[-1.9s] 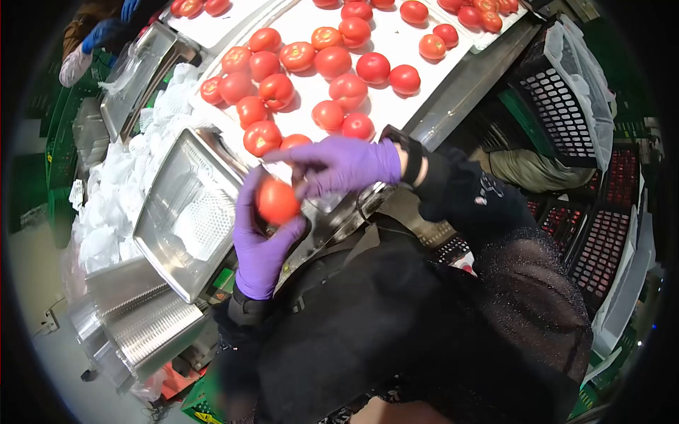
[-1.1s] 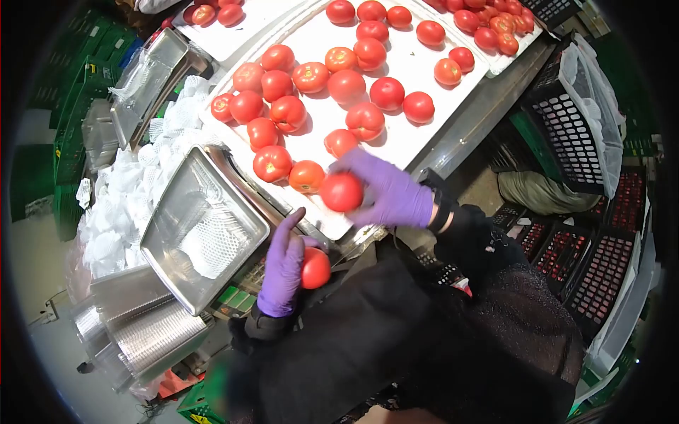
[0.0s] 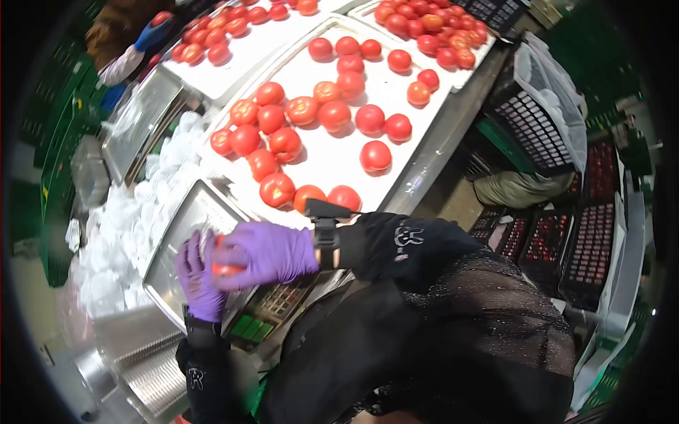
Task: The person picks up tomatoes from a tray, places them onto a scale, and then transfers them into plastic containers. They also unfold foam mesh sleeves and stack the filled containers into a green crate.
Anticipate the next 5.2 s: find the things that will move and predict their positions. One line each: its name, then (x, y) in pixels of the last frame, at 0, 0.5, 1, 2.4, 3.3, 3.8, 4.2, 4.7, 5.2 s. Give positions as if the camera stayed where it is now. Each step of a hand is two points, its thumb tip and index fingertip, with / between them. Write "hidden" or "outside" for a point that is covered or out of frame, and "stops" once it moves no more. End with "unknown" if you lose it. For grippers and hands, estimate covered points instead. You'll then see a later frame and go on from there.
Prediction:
red tomato: hidden (219, 241) (203, 274) (190, 296) (196, 282) outside outside outside hidden
red tomato: hidden hidden (211, 242) (211, 242) (211, 237) outside outside outside hidden
red tomato: (225, 261) (229, 260) (232, 267) hidden (237, 252) outside outside outside hidden
red tomato: (347, 48) (347, 48) (347, 48) (215, 306) (225, 287) outside outside outside hidden
clear plastic clamshell container: (207, 252) (207, 252) (207, 252) (214, 275) (221, 264) outside outside outside hidden
clear plastic clamshell container: hidden hidden hidden hidden hidden hidden hidden (128, 415) (194, 298)
white foam mesh sleeve: (240, 267) (240, 267) (240, 267) hidden hidden outside hidden hidden hidden
left hand: (219, 262)/(207, 232) (221, 259)/(199, 226) (199, 273)/(178, 253) (170, 263)/(164, 255) (223, 315)/(213, 304) outside outside outside (131, 316)/(123, 305)
right hand: (243, 273)/(217, 281) (249, 271)/(234, 267) (334, 75)/(330, 64) (227, 304)/(199, 295) (248, 243)/(240, 234) outside (158, 423)/(152, 411) (120, 407)/(115, 410) (250, 290)/(239, 287)

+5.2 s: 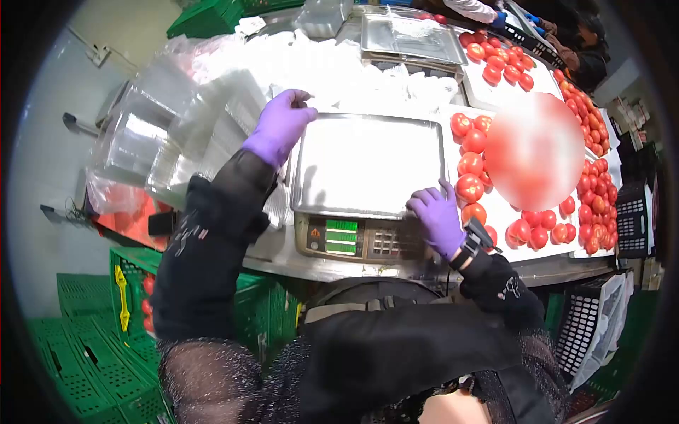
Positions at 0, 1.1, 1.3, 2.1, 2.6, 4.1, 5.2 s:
red tomato: (547, 219) (547, 219) (547, 219) (547, 219) (547, 219) (506, 242) (425, 185)
red tomato: hidden (549, 220) (549, 220) (549, 220) (549, 220) (549, 222) (476, 156)
red tomato: (533, 216) (533, 216) (533, 216) (533, 216) (533, 216) (533, 216) (560, 218)
clear plastic clamshell container: (371, 170) (395, 168) stops
white foam mesh sleeve: hidden (484, 191) (476, 206) (418, 190) (408, 173) (412, 190) (412, 190)
left hand: (312, 111)/(306, 98) (453, 231)/(464, 230) (452, 230)/(458, 212) (376, 174)/(389, 174) (376, 163)/(383, 166) (523, 238)/(509, 226) (463, 178)/(452, 131)
right hand: (409, 215)/(411, 205) (487, 197)/(483, 192) (477, 219)/(482, 209) (462, 195)/(458, 183) (408, 210)/(430, 202) (539, 227)/(547, 213) (563, 220)/(559, 209)

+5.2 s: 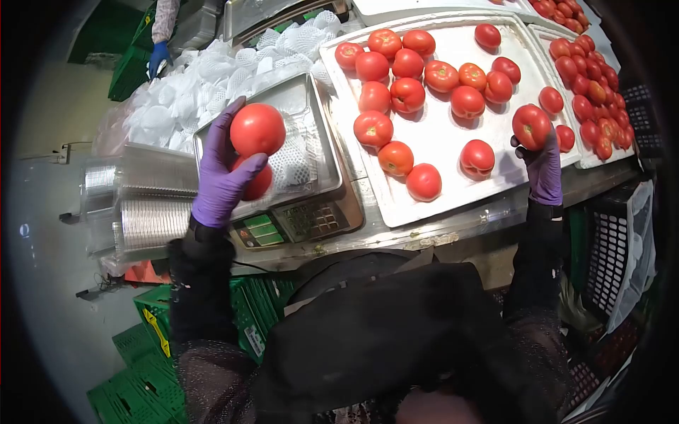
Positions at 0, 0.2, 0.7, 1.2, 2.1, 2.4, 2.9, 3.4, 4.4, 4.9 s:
red tomato: (253, 178) (253, 173) (253, 162) (253, 155) (185, 186) (145, 313) (165, 337) (169, 316) hidden hidden
red tomato: (257, 130) (281, 156) (275, 139) (273, 152) (176, 182) (118, 315) (156, 324) hidden hidden hidden
red tomato: (532, 126) (474, 135) (251, 185) (261, 183) (199, 221) (148, 321) (167, 330) (174, 312) hidden hidden
clear plastic clamshell container: (281, 148) (281, 148) (281, 148) (282, 148) (216, 176) (145, 291) (166, 326) (173, 311) hidden hidden
clear plastic clamshell container: hidden hidden hidden hidden hidden hidden hidden (98, 215) (273, 153) (273, 153)
white foam mesh sleeve: (290, 162) (290, 162) (290, 162) (290, 162) (211, 224) (141, 301) hidden hidden hidden hidden
left hand: (267, 158)/(249, 106) (273, 172)/(288, 132) (266, 151)/(284, 124) (195, 125)/(215, 115) (196, 271)/(170, 229) (144, 346)/(144, 321) (160, 343)/(163, 337) (165, 320)/(161, 326) (190, 81)/(194, 61) (206, 66)/(207, 60)
right hand: (535, 129)/(527, 113) (464, 148)/(469, 106) (264, 200)/(233, 176) (326, 149)/(326, 132) (259, 204)/(255, 158) (101, 278)/(98, 258) (124, 251)/(124, 244) (90, 243)/(85, 249) (393, 231)/(391, 214) (364, 244)/(366, 228)

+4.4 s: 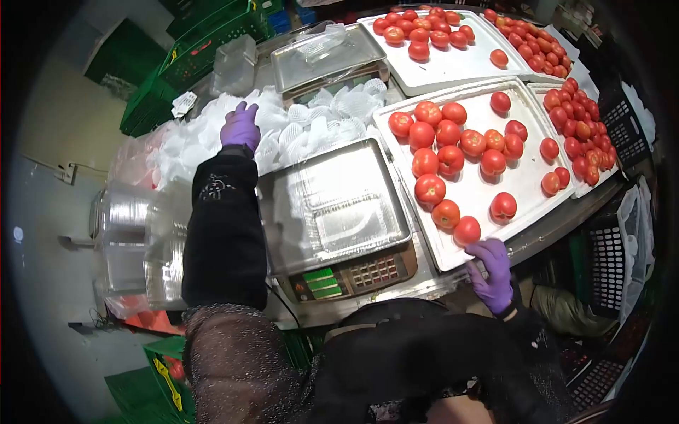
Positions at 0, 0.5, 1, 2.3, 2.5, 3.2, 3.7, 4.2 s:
red tomato: (561, 177) (561, 177) (561, 177) (561, 177) (561, 177) (559, 175) (545, 172) (483, 221)
white foam mesh sleeve: hidden (242, 108) (399, 225) (347, 223) (348, 220) (354, 222) stops
left hand: (251, 126)/(256, 106) (257, 114)/(257, 108) (415, 235)/(422, 221) (321, 240)/(330, 234) (336, 246)/(340, 240) (446, 259)/(451, 239) (492, 254)/(496, 226) (503, 222)/(480, 202)
right hand: (468, 265)/(469, 252) (446, 280)/(448, 266) (430, 223)/(430, 204) (369, 241)/(379, 226) (366, 244)/(390, 233) (561, 176)/(571, 169) (540, 170)/(545, 164) (509, 153)/(506, 145)

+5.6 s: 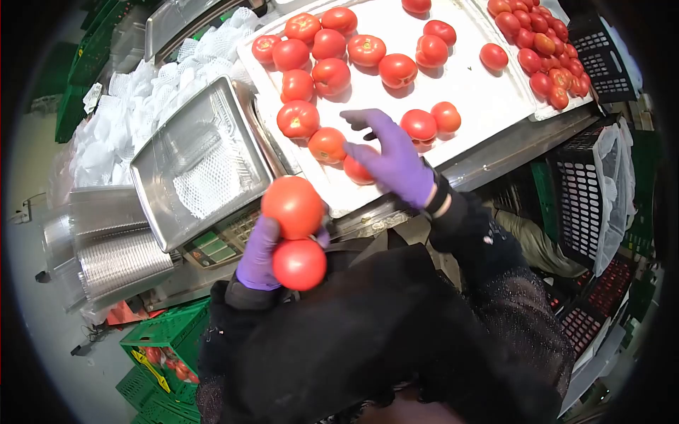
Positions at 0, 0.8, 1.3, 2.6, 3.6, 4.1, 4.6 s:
orange-red tomato: (293, 207) (167, 170) (209, 153) (215, 151) (212, 151) (212, 144) (210, 143)
red tomato: (416, 4) (416, 4) (416, 4) (416, 4) (416, 4) (412, 2) outside
orange-red tomato: (328, 145) (338, 121) (238, 167) (409, 250) (373, 14) outside outside
left hand: (265, 220)/(311, 197) (174, 192)/(145, 155) (200, 172)/(194, 129) (211, 168)/(213, 135) (208, 163)/(201, 124) (209, 155)/(201, 120) (205, 153)/(199, 118)
right hand: (350, 145)/(347, 118) (331, 132)/(333, 105) (213, 188)/(225, 143) (413, 262)/(427, 248) (405, 2)/(390, 9) (412, 17)/outside outside

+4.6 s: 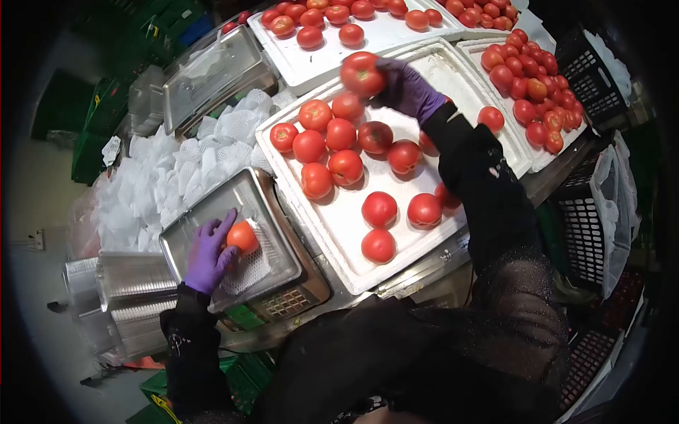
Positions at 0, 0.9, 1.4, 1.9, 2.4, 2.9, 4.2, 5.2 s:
red tomato: hidden (211, 270) (211, 270) (207, 267) (145, 411) (185, 408) hidden hidden
orange-red tomato: (243, 236) (234, 252) (234, 252) (233, 245) (126, 405) (175, 396) hidden hidden
red tomato: (363, 74) (238, 281) (238, 281) (236, 277) (156, 416) (186, 400) hidden hidden
clear plastic clamshell container: (242, 249) (242, 249) (232, 253) (247, 242) (144, 401) (183, 400) hidden hidden
white foam mesh sleeve: (250, 265) (250, 265) (250, 265) (195, 319) (146, 372) hidden hidden hidden
white foam mesh sleeve: hidden hidden hidden hidden hidden hidden (121, 197) (221, 311)
left hand: (240, 247)/(230, 212) (162, 244)/(161, 230) (159, 244)/(175, 233) (226, 302)/(219, 280) outside/(148, 407) (185, 417)/(188, 410) (131, 201)/(128, 198) (166, 302)/(171, 294)
right hand: (380, 62)/(359, 64) (252, 283)/(231, 267) (284, 237)/(283, 230) (271, 265)/(266, 251) (144, 399)/(132, 392) (126, 354)/(127, 347) (291, 301)/(277, 282) (233, 280)/(240, 237)

